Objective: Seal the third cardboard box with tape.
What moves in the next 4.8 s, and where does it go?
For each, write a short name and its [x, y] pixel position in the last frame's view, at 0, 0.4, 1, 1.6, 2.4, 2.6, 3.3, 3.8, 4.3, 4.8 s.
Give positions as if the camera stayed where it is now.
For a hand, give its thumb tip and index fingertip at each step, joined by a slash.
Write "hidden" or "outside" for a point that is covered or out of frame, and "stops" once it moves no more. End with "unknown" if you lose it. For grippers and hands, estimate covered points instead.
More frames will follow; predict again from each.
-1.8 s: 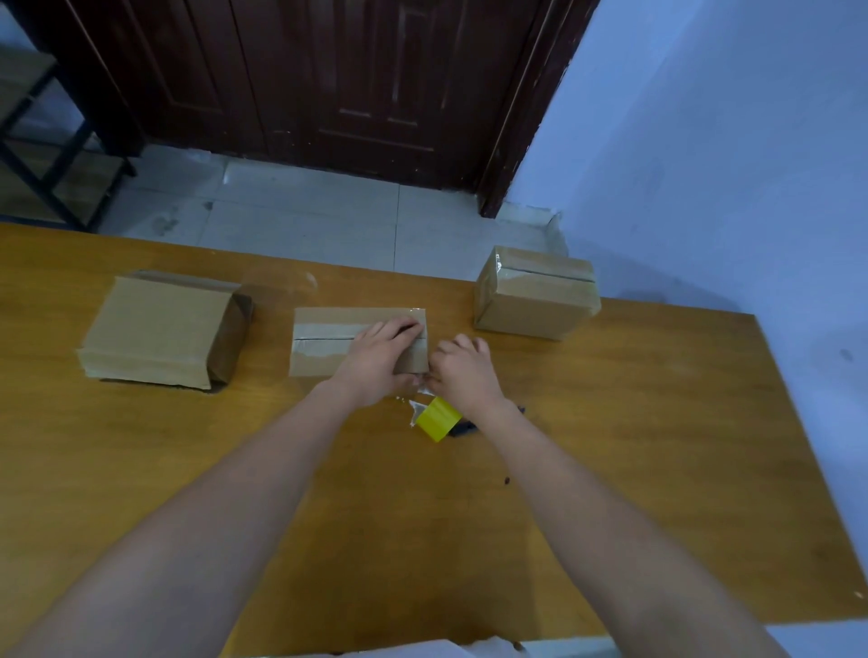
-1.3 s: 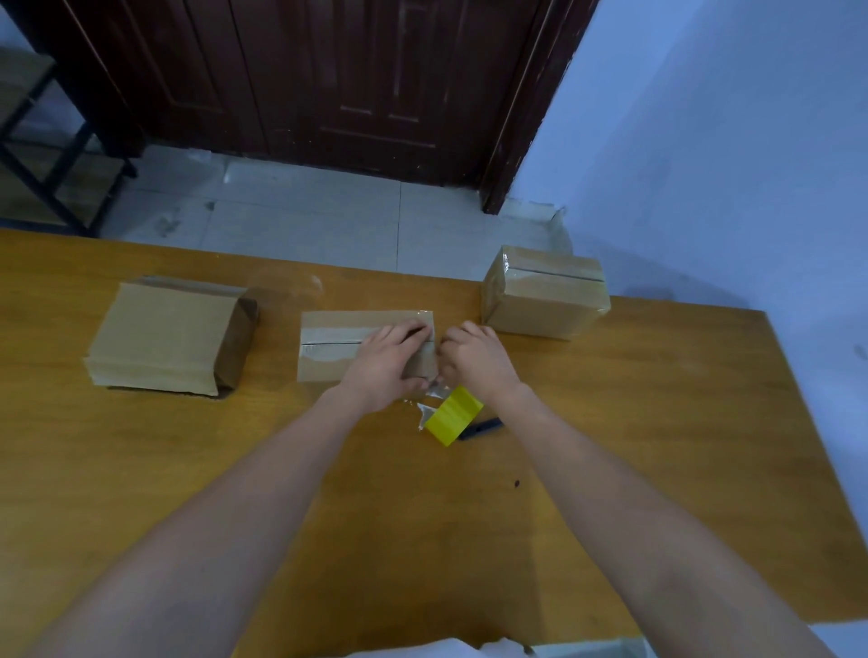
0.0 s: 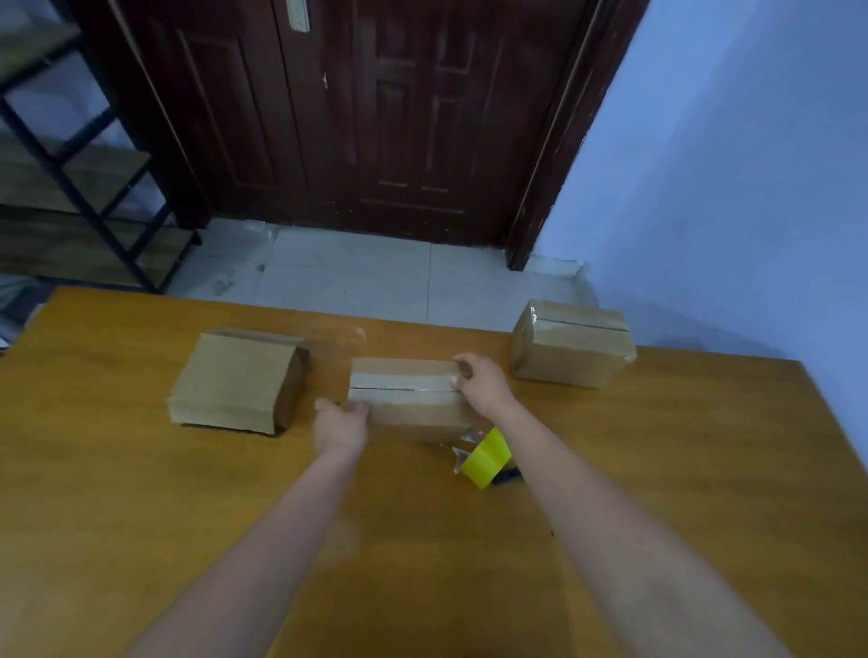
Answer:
tape-sealed cardboard box: [410, 396] [398, 406] [365, 398] [382, 397] stops
yellow tape roll: [486, 459] [486, 459] [486, 459] [487, 462] [500, 465] [497, 466] [504, 474] [528, 405] [495, 332] [468, 437]
left hand: [361, 402]/[334, 403] [367, 358]/[357, 340] [429, 415]/[421, 356] [453, 403]/[465, 381] [502, 412]/[488, 428] [484, 430]/[486, 448] [486, 432]/[485, 444] [513, 374]/[505, 376] [436, 336]/[449, 343] [441, 338]/[435, 341]
right hand: [454, 377]/[455, 358] [411, 438]/[436, 419] [431, 429]/[430, 447] [483, 420]/[498, 437] [483, 430]/[505, 442] [484, 433]/[505, 438] [490, 446]/[513, 437] [515, 425]/[540, 381] [487, 339]/[505, 285] [458, 422]/[487, 399]

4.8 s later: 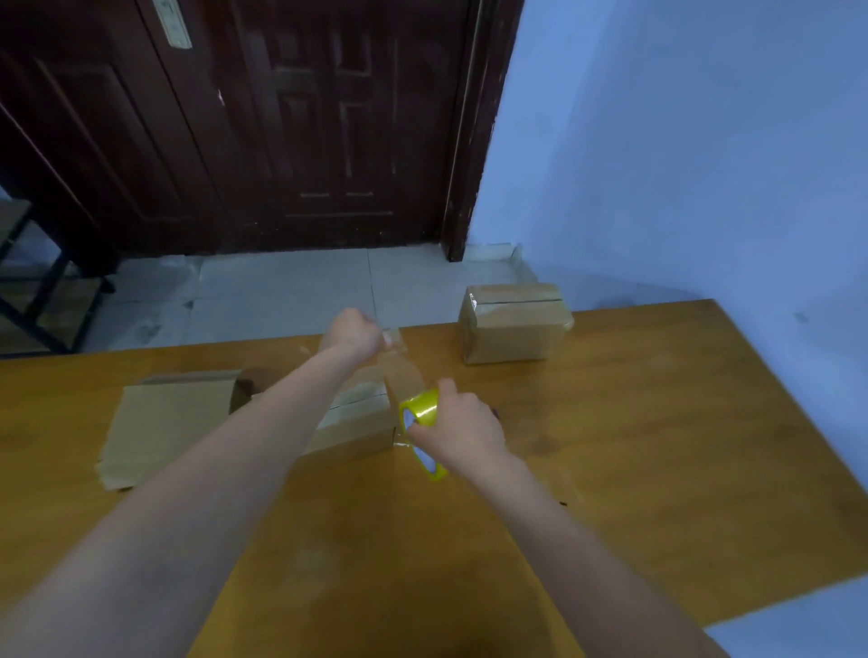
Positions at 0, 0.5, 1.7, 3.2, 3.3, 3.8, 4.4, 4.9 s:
yellow tape roll: [427, 433] [432, 467] [416, 471] [407, 484] [406, 477] [400, 473] [404, 488] [402, 483]
left hand: [386, 340]/[380, 345] [388, 345]/[385, 348] [379, 347]/[377, 350] [383, 362]/[381, 361] [377, 363]/[378, 364] [376, 367]/[365, 376] [387, 403]/[381, 405] [405, 454]/[383, 392]
right hand: [416, 420]/[441, 391] [407, 445]/[431, 414] [391, 445]/[420, 419] [385, 459]/[412, 435] [382, 454]/[411, 428] [378, 453]/[402, 429] [382, 477]/[406, 444] [396, 471]/[400, 455]

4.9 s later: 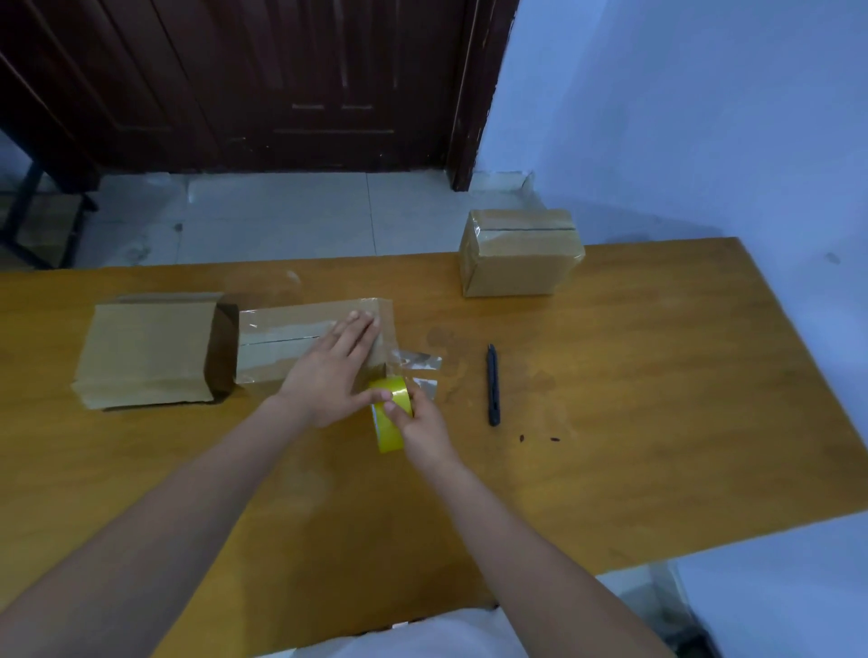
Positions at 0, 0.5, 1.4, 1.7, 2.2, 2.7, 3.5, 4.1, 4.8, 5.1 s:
yellow tape roll: [391, 414] [389, 422] [386, 434] [386, 434] [386, 434] [386, 434] [389, 439] [400, 482] [486, 385] [493, 384]
black utility knife: [492, 385] [492, 385] [487, 373] [458, 390] [425, 383] [461, 386] [461, 400] stops
left hand: [393, 385]/[373, 320] [385, 389]/[373, 313] [393, 399]/[372, 309] [394, 400]/[374, 309] [392, 401]/[374, 310] [393, 401]/[373, 310] [393, 401]/[373, 309] [391, 362]/[372, 305] [383, 366]/[371, 312] [380, 374]/[369, 322]
right hand: [385, 402]/[390, 386] [375, 393]/[389, 396] [498, 382]/[504, 372] [461, 396]/[462, 390] [455, 401]/[447, 393] [479, 395]/[471, 379] [380, 396]/[375, 398] [383, 440]/[381, 440] [463, 349]/[464, 354] [464, 358]/[466, 360]

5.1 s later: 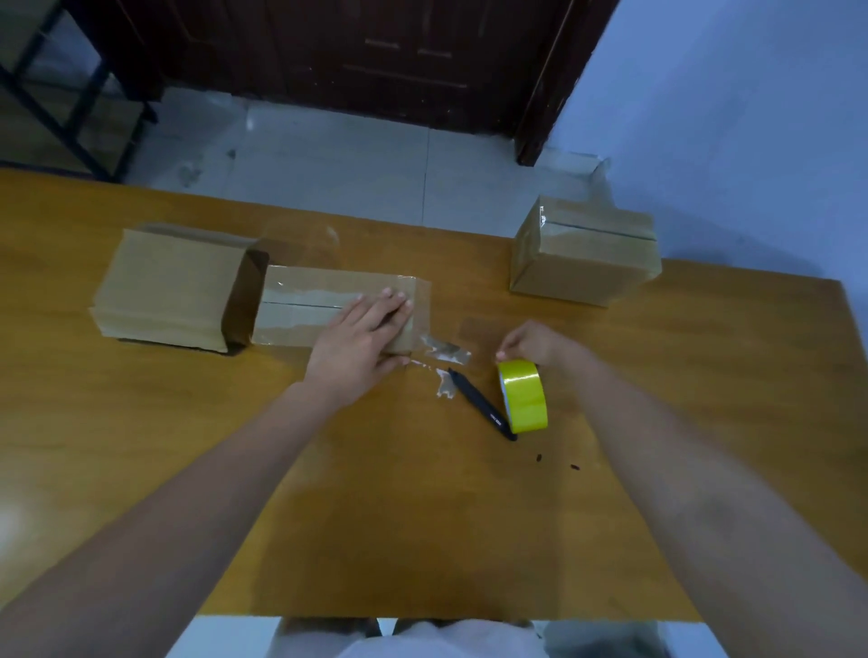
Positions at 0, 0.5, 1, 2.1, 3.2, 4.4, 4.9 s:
yellow tape roll: [522, 396] [530, 384] [526, 385] [499, 370] [507, 374] stops
left hand: [403, 362]/[402, 303] [404, 361]/[403, 300] [405, 360]/[404, 299] [407, 364]/[406, 302] [410, 346]/[411, 288] [413, 339]/[412, 292] [414, 336]/[412, 290]
right hand: [496, 358]/[498, 361] [497, 362]/[501, 360] [487, 361]/[495, 358] [467, 306]/[481, 304] [447, 306]/[455, 308] [435, 315]/[416, 301] [418, 284]/[417, 284]

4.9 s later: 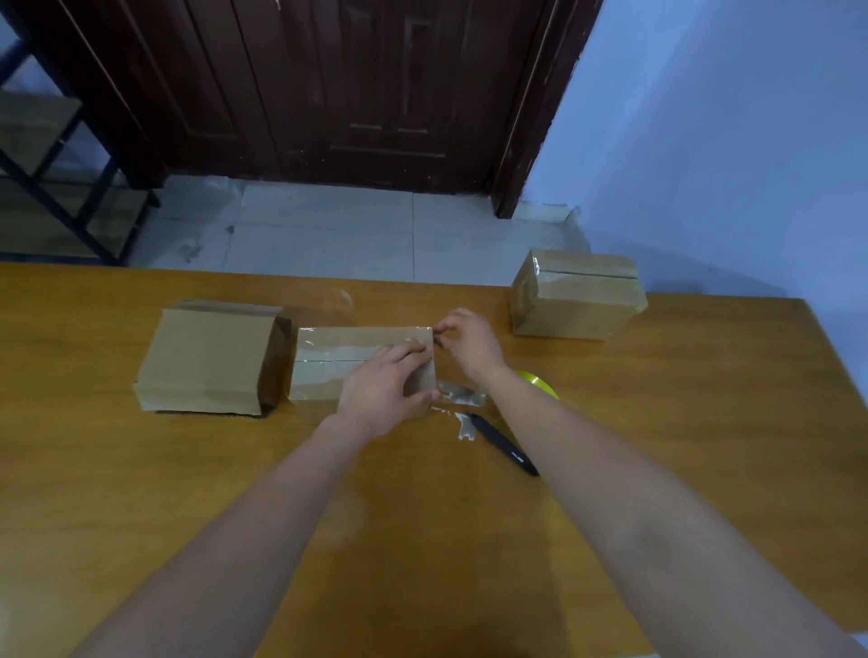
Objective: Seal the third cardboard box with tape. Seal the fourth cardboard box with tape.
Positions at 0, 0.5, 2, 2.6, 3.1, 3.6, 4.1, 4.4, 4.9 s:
tape-sealed cardboard box: [361, 366] [361, 366] [361, 366] [361, 366] [364, 373] [424, 290] [443, 294] [446, 294] [450, 299]
left hand: [438, 383]/[431, 342] [438, 388]/[430, 344] [430, 388]/[429, 342] [365, 335]/[377, 319] [304, 385]/[296, 390] [369, 295]/[354, 284] [399, 292]/[390, 283] [387, 301]/[377, 274] [259, 342]/[244, 319]
right hand: [434, 336]/[432, 335] [451, 373]/[426, 352] [437, 378]/[443, 373] [449, 338]/[448, 352] [419, 352]/[428, 363] [488, 280]/[501, 274] [495, 295]/[499, 266] [508, 292]/[502, 267] [392, 326]/[375, 308]

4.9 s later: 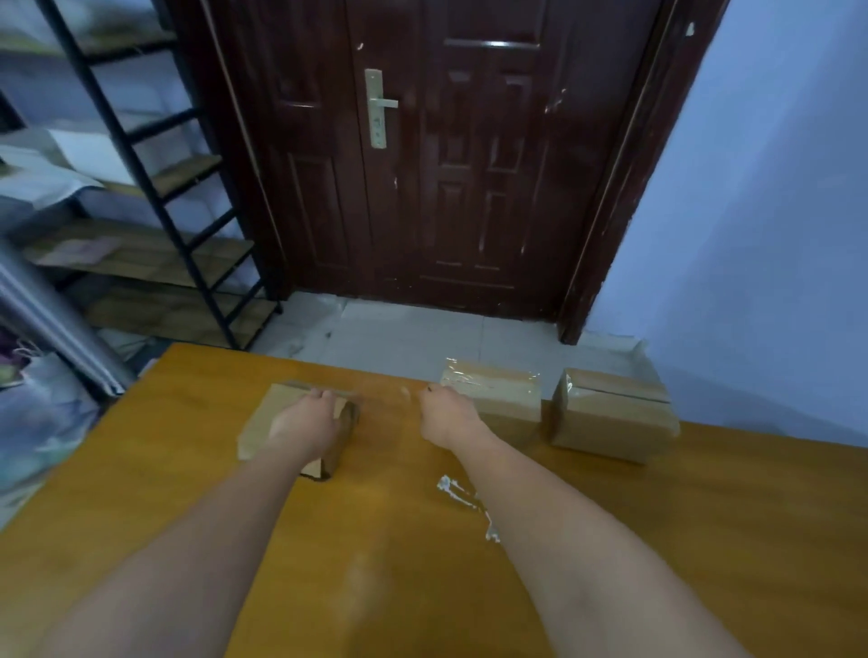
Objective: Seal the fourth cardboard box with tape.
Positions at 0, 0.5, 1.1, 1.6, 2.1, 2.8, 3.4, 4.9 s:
cardboard box with loose flaps: [292, 429] [301, 428] [345, 424] [437, 468] [433, 480] [432, 470] [436, 471] [440, 480]
left hand: [333, 411]/[326, 394] [278, 406]/[245, 386] [303, 392]/[287, 413] [409, 436]/[395, 462] [408, 480]/[394, 427] [422, 482]/[429, 466] [417, 476]/[423, 473] [425, 465]/[422, 455]
right hand: [432, 413]/[422, 398] [326, 423]/[331, 408] [378, 383]/[391, 398] [474, 428]/[475, 451] [455, 478]/[469, 482] [465, 500]/[467, 459] [546, 504]/[583, 483] [518, 490]/[526, 485]

